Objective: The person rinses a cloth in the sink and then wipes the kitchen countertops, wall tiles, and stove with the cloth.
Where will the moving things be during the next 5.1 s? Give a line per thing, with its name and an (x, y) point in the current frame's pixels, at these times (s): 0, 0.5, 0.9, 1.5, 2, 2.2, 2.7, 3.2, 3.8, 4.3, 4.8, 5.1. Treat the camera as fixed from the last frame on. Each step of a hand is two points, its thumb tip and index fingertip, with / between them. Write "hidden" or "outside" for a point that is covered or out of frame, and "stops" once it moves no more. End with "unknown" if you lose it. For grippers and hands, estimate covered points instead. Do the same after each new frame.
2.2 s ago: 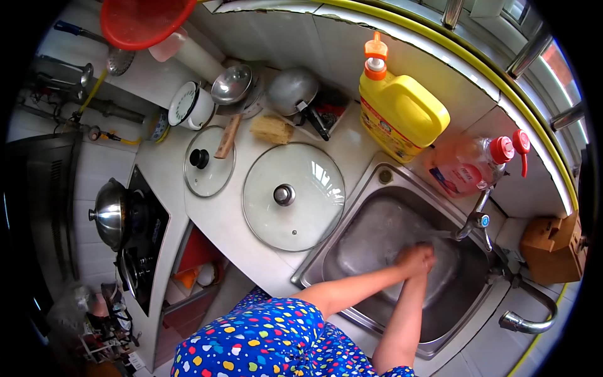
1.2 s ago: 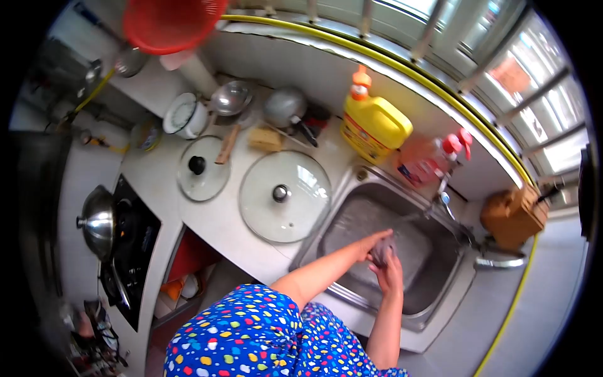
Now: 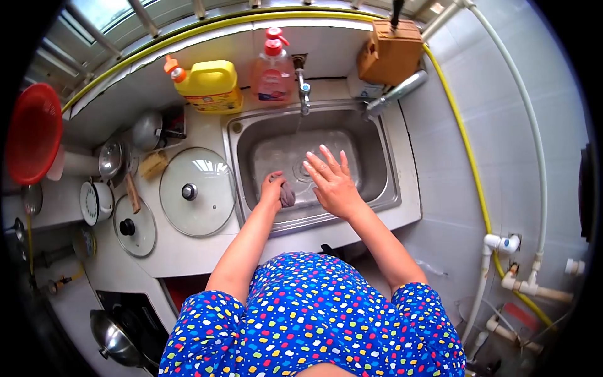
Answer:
gray-purple cloth: (285, 194) (286, 211) (292, 216) (285, 213) (269, 206) (273, 204) hidden hidden hidden (262, 225) (269, 214) (269, 214)
left hand: (283, 178)/(280, 171) (297, 192)/(295, 194) (310, 211)/(298, 211) (301, 207)/(294, 210) (276, 209)/(278, 202) (275, 204)/(284, 194) (299, 217)/(290, 209) (298, 211)/(286, 214) (297, 198)/(292, 200) (268, 246)/(272, 240) (357, 252)/(353, 246) (371, 254)/(368, 247)
right hand: (319, 188)/(307, 164) (331, 199)/(325, 192) (333, 205)/(332, 205) (346, 205)/(344, 185) (411, 192)/(386, 162) (409, 192)/(383, 161) (408, 196)/(379, 163) (412, 200)/(387, 169) (412, 198)/(390, 170) (399, 226)/(377, 194) (410, 285)/(391, 249) (414, 291)/(406, 261)

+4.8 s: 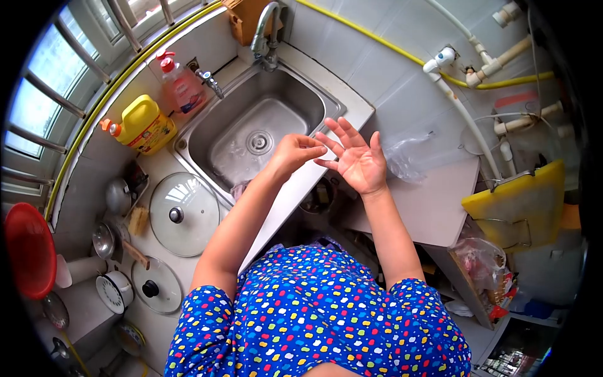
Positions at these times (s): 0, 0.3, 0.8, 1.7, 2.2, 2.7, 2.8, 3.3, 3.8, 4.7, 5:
left hand: (323, 150)/(320, 152) (342, 149)/(336, 149) (343, 154)/(339, 150) (354, 160)/(354, 157) (277, 199)/(275, 193) (273, 205)/(273, 200) (273, 205)/(273, 200) (274, 203)/(274, 198) (275, 203)/(275, 198) (286, 192)/(288, 188) (346, 166)/(346, 162)
right hand: (381, 132)/(340, 117) (397, 141)/(369, 127) (401, 157)/(401, 146) (366, 161)/(367, 163) (363, 168)/(361, 166) (357, 168)/(360, 168) (354, 170)/(359, 166) (352, 171)/(355, 167) (347, 176)/(344, 166) (375, 146)/(367, 149) (374, 148)/(363, 149)

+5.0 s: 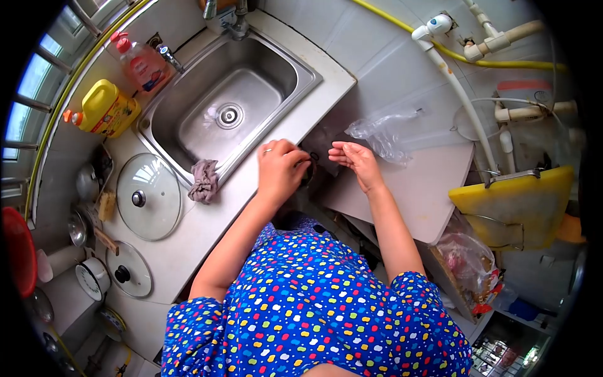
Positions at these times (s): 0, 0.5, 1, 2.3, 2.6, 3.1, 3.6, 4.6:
left hand: (304, 164)/(303, 159) (336, 154)/(335, 152) (321, 153)/(320, 151) (333, 163)/(335, 155) (281, 141)/(320, 143) (254, 144)/(288, 147) (309, 171)/(298, 140) (324, 177)/(320, 151)
right hand: (345, 143)/(333, 144) (351, 148)/(339, 146) (382, 157)/(371, 153) (396, 150)/(390, 153) (383, 140)/(377, 142) (297, 142)/(295, 133) (317, 147)/(316, 138) (330, 168)/(331, 167)

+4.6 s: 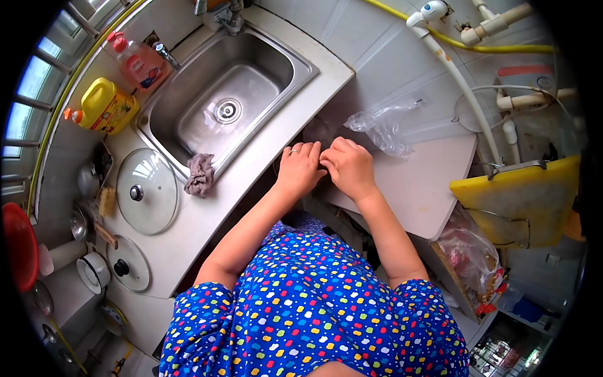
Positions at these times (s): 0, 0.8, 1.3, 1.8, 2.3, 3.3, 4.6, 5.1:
crumpled white tissue: hidden hidden hidden hidden (285, 164) (319, 154) (314, 152) (298, 148)
left hand: (321, 170)/(317, 144) (263, 233)/(260, 222) (280, 215)/(277, 208) (289, 172)/(287, 171) (289, 170)/(288, 168) (313, 164)/(312, 163) (312, 160)/(308, 159) (303, 160)/(297, 155)
right hand: (326, 160)/(326, 159) (340, 150)/(341, 150) (329, 160)/(330, 159) (320, 172)/(321, 170) (323, 176)/(324, 174) (319, 162)/(321, 159) (339, 169)/(337, 158) (346, 172)/(345, 165)

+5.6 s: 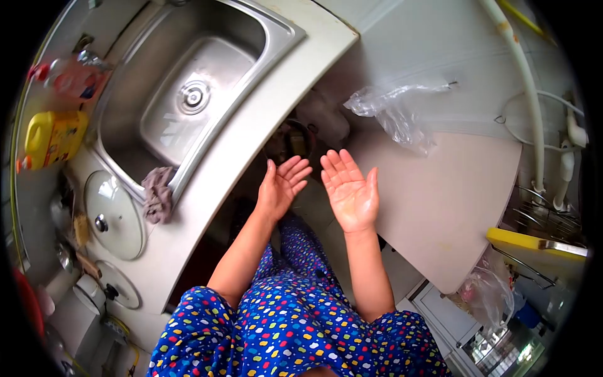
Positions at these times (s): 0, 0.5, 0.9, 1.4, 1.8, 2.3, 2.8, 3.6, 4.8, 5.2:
gray-purple cloth: (158, 195) (158, 195) (158, 195) (161, 210) (101, 258) (108, 299) (119, 330) (121, 338) (110, 286) (129, 306)
left hand: (274, 159)/(297, 158) (164, 188)/(206, 160) (119, 199)/(140, 154) (166, 233)/(159, 215) (85, 275)/(83, 267) (93, 328)/(86, 318) (121, 351)/(105, 327) (125, 359)/(113, 347) (110, 288)/(103, 286) (130, 309)/(123, 303)
right hand: (378, 166)/(342, 150) (275, 129)/(248, 121) (157, 167)/(152, 154) (198, 199)/(186, 179) (89, 267)/(99, 281) (129, 320)/(117, 306) (109, 344)/(102, 335) (108, 341)/(109, 332) (140, 297)/(136, 293) (145, 297)/(136, 289)

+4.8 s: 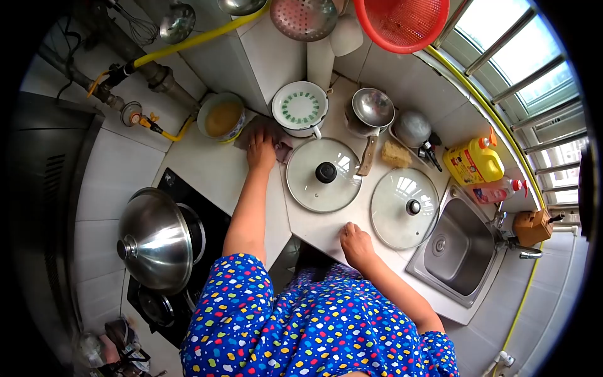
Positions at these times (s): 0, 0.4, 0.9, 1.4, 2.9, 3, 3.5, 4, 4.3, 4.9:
gray-purple cloth: (265, 139) (261, 183) (258, 167) (275, 220) hidden hidden (260, 185) (299, 216) (365, 235) (366, 239)
left hand: (272, 146)/(269, 131) (266, 191)/(266, 175) (262, 173)/(259, 157) (276, 224)/(269, 206) unknown
right hand: (349, 244)/(347, 236) (351, 250)/(349, 233) (354, 254)/(350, 236) (388, 272)/(386, 264) unknown

